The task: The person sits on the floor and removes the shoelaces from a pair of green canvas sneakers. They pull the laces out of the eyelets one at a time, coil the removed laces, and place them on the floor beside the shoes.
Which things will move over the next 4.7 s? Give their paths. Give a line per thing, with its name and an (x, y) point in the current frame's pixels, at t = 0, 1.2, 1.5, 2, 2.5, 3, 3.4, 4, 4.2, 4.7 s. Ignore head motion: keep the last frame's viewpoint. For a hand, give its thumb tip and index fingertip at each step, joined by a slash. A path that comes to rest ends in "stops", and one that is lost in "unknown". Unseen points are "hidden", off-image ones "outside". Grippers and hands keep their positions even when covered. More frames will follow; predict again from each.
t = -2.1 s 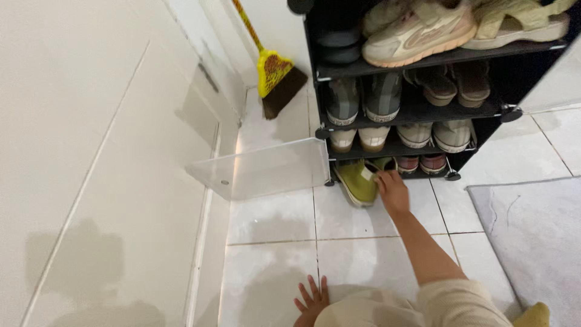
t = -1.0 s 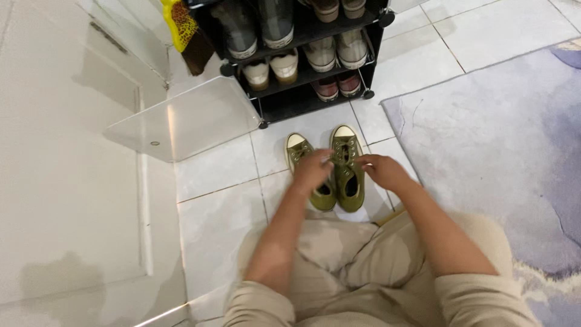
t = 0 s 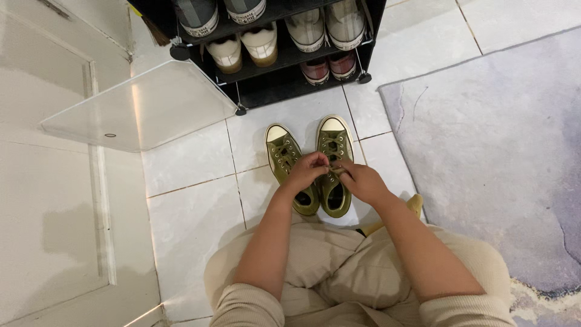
olive green shoelace: (333, 163) (358, 144) (337, 166) (330, 154) (328, 160) (330, 160) (327, 159) (329, 157) (329, 157) (338, 157)
left hand: (328, 170)/(327, 166) (352, 174)/(355, 169) (341, 163)/(341, 165) (339, 168)/(339, 167) (330, 180)/(324, 162) (320, 183)/(312, 157) (323, 187)/(320, 166) (331, 189)/(328, 191) (329, 186)/(325, 180) (333, 170)/(331, 165)
right hand: (343, 173)/(339, 163) (366, 148)/(382, 131) (342, 176)/(345, 162) (356, 148)/(354, 149) (336, 174)/(339, 162) (353, 186)/(355, 174) (343, 184)/(338, 167) (339, 180)/(342, 186) (334, 183)/(340, 183) (362, 150)/(362, 147)

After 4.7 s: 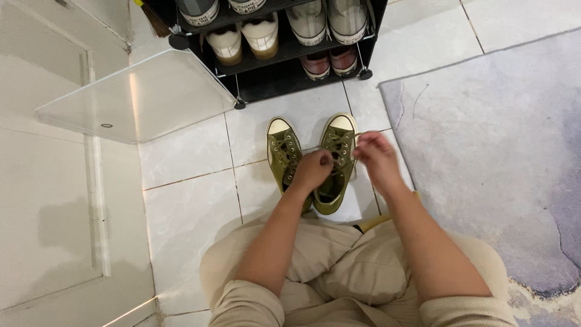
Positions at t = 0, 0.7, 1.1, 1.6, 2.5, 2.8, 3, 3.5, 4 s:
olive green shoelace: (339, 150) (337, 158) (335, 160) (339, 157) (345, 160) (345, 162) (344, 161) (346, 162) (347, 153)
left hand: (333, 163)/(332, 158) (300, 150)/(295, 152) (328, 167)/(326, 165) (326, 160)/(329, 162) (333, 170)/(334, 167) (335, 176)/(334, 174) (313, 167)/(312, 166) (330, 175)/(331, 170) (272, 157)/(270, 137)
right hand: (363, 144)/(364, 141) (348, 159)/(347, 154) (340, 169)/(341, 168) (357, 156)/(352, 164) (357, 162)/(360, 155) (356, 173)/(354, 167) (370, 171)/(371, 163) (359, 173)/(356, 168) (390, 167)/(390, 157)

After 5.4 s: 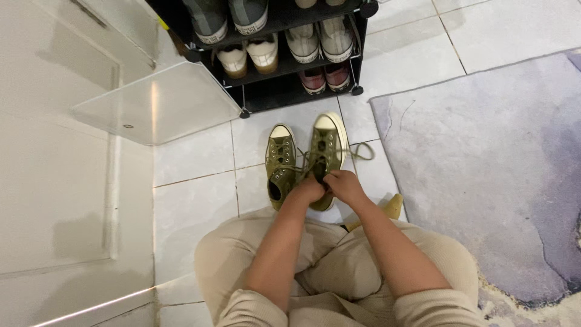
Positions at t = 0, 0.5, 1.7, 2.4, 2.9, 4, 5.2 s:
green canvas sneaker: (325, 158) (327, 138) (334, 176) (343, 186) (345, 193) (344, 168) (337, 170)
olive green shoelace: (324, 152) (324, 152) (318, 175) (332, 176) (337, 187) (324, 176) (348, 182)
left hand: (328, 186)/(321, 177) (317, 160)/(319, 156) (321, 193)/(324, 189) (325, 198)/(331, 198) (332, 200)/(335, 196) (320, 190)/(327, 189) (316, 190)/(325, 187)
right hand: (327, 178)/(327, 183) (330, 171)/(329, 169) (355, 175)/(359, 163) (372, 145)/(371, 150) (342, 138)/(344, 132) (359, 171)/(369, 169) (396, 157)/(407, 148)

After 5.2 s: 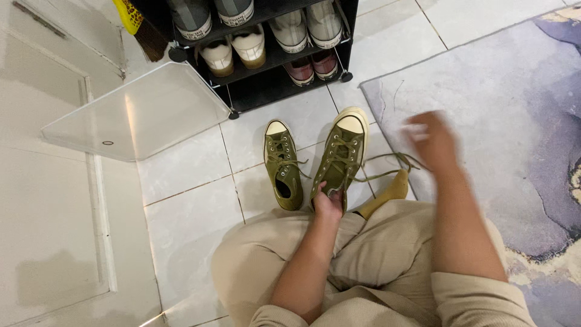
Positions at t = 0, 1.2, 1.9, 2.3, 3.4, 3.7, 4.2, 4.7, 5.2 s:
green canvas sneaker: (341, 159) (344, 162) (350, 172) (347, 172) (352, 170) (358, 167) (344, 170) (341, 170) (345, 166)
olive green shoelace: (374, 162) (397, 157) (405, 158) (364, 158) (397, 147) (375, 158) (350, 159) (349, 159) (359, 157)
right hand: (405, 134)/(413, 125) (343, 164)/(342, 159) (349, 162)/(351, 159) (364, 150)/(357, 139) (422, 91)/(421, 89) (319, 170)/(309, 146) (362, 163)/(362, 158) (356, 169)/(361, 165) (374, 160)/(375, 151)

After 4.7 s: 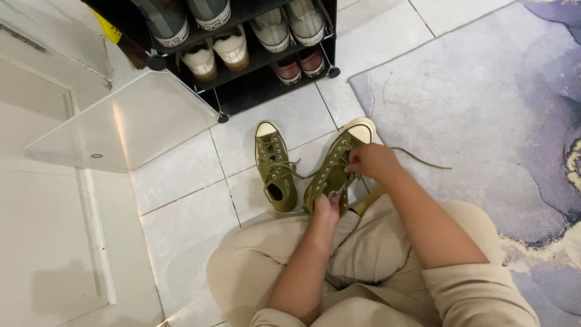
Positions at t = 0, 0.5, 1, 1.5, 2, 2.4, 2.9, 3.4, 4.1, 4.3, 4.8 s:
olive green shoelace: (341, 157) (351, 155) (367, 149) (385, 141) (335, 158) (331, 161) (331, 160) (330, 159) (343, 152) (340, 152) (348, 153)
right hand: (349, 167)/(354, 163) (367, 157)/(367, 148) (392, 119)/(396, 127) (446, 109)/(457, 109) (345, 219)/(337, 215) (344, 159)/(344, 154) (347, 161)/(351, 165) (334, 164)/(337, 155) (389, 139)/(387, 131) (354, 146)/(348, 142) (374, 135)/(378, 135)

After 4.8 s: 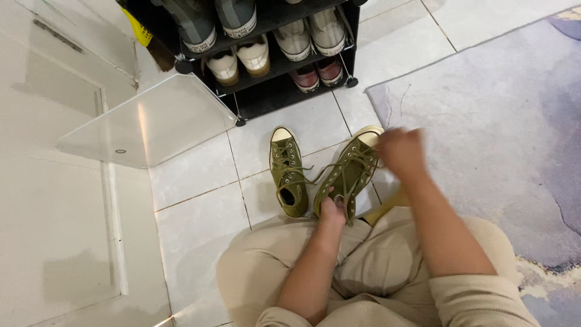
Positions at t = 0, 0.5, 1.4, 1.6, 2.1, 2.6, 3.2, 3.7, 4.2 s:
olive green shoelace: (358, 160) (376, 159) (351, 162) (367, 162) (406, 156) (362, 164) (361, 154) (353, 161) (364, 152)
right hand: (384, 144)/(388, 144) (411, 141)/(410, 125) (353, 174)/(356, 161) (346, 200)/(343, 199) (358, 157)/(359, 156) (360, 152)/(362, 153) (375, 134)/(371, 137) (365, 144)/(362, 143) (363, 151)/(358, 143)

